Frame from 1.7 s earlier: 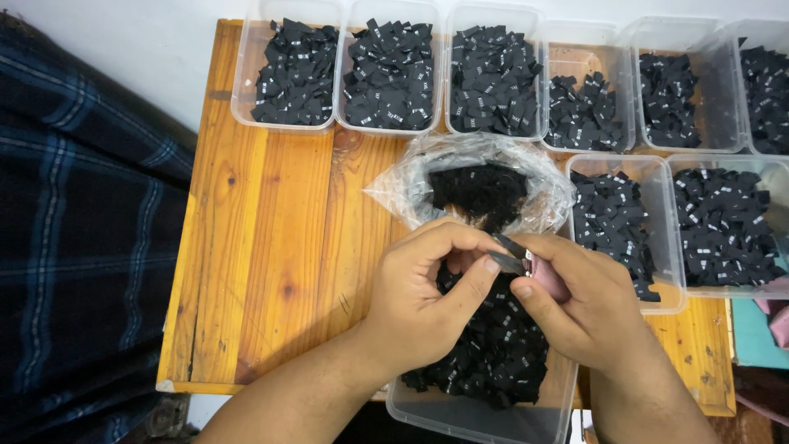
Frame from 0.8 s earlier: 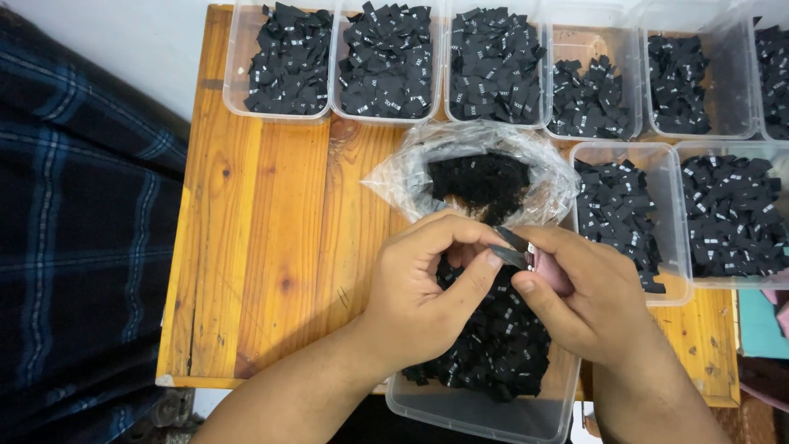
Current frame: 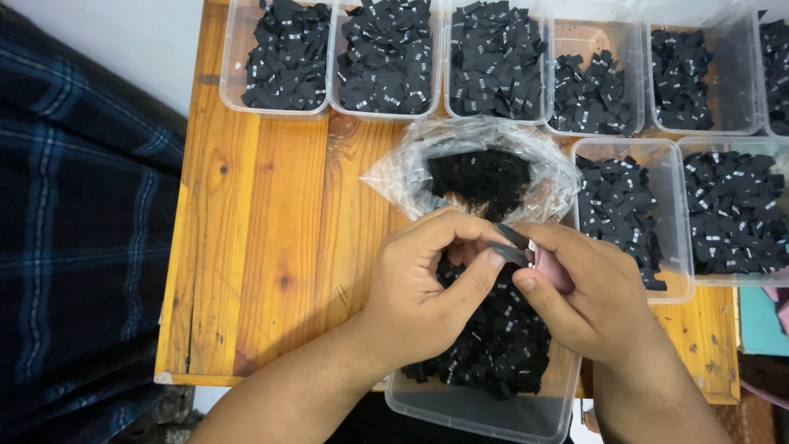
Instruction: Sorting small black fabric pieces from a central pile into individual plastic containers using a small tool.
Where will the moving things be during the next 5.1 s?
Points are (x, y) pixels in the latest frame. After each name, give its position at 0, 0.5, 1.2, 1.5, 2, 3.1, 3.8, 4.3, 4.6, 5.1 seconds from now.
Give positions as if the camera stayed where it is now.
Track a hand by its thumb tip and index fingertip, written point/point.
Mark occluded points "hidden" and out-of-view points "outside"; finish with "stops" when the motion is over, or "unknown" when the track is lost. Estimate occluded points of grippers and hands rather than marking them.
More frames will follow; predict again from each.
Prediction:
pink-handled thread snips: (536, 254) (534, 254) (533, 255) (534, 257) (537, 258) (545, 248) (567, 259) (575, 262) (603, 250) (592, 261)
small black fabric label: hidden hidden hidden hidden hidden (484, 229) (517, 256) (526, 263) (529, 263) (534, 264)
left hand: (499, 250)/(511, 248) (504, 257)/(510, 250) (504, 263)/(509, 250) (503, 258)/(508, 252) (502, 254)/(504, 254) (486, 239)/(488, 209) (510, 257)/(517, 259) (522, 274)/(525, 267) (521, 274)/(521, 270) (527, 278)/(529, 277)
right hand: (520, 272)/(509, 234) (519, 272)/(507, 235) (517, 271)/(507, 233) (517, 273)/(507, 236) (526, 274)/(513, 238) (541, 260)/(527, 231) (532, 266)/(536, 236) (541, 255)/(543, 256) (563, 243)/(557, 251) (552, 254)/(552, 259)

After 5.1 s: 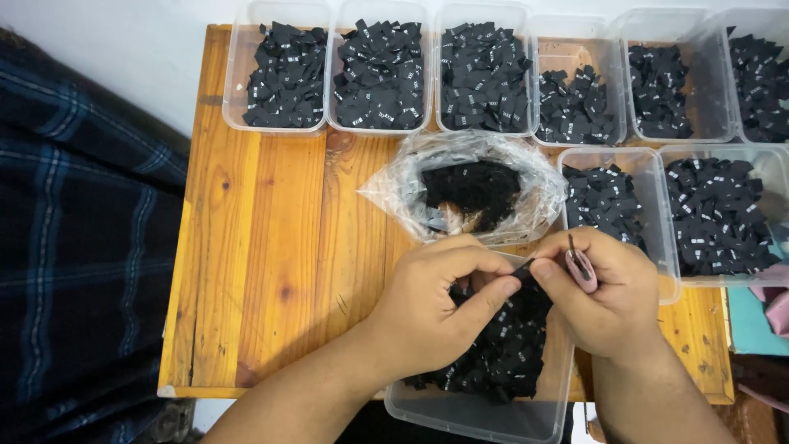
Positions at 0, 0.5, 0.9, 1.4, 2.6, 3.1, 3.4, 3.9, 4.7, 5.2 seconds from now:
pink-handled thread snips: (578, 265) (589, 258) (581, 268) (582, 261) (574, 265) (575, 271) (561, 278) (561, 291) (558, 286) (554, 282)
right hand: (541, 259)/(541, 264) (550, 254)/(547, 259) (541, 262)/(542, 264) (542, 262)/(535, 249) (539, 262)/(536, 258) (531, 268)/(535, 265) (518, 284)/(525, 260) (519, 290)/(521, 269) (517, 281)/(519, 271) (515, 280)/(514, 263)

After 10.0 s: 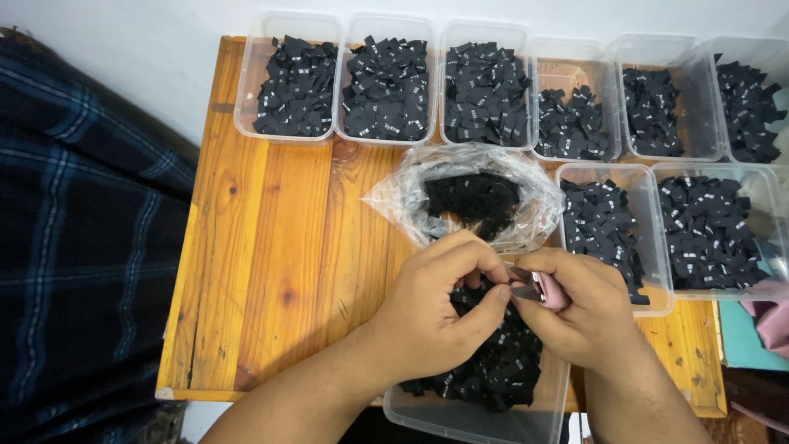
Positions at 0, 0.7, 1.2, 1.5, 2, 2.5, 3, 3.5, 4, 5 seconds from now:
left hand: (503, 287)/(505, 289) (505, 288)/(505, 288) (504, 288)/(504, 288) (503, 287)/(503, 289) (503, 287)/(505, 289) (503, 286)/(505, 288) (502, 286)/(504, 288) (502, 287)/(503, 286) (506, 287)/(503, 290) (506, 284)/(510, 272)

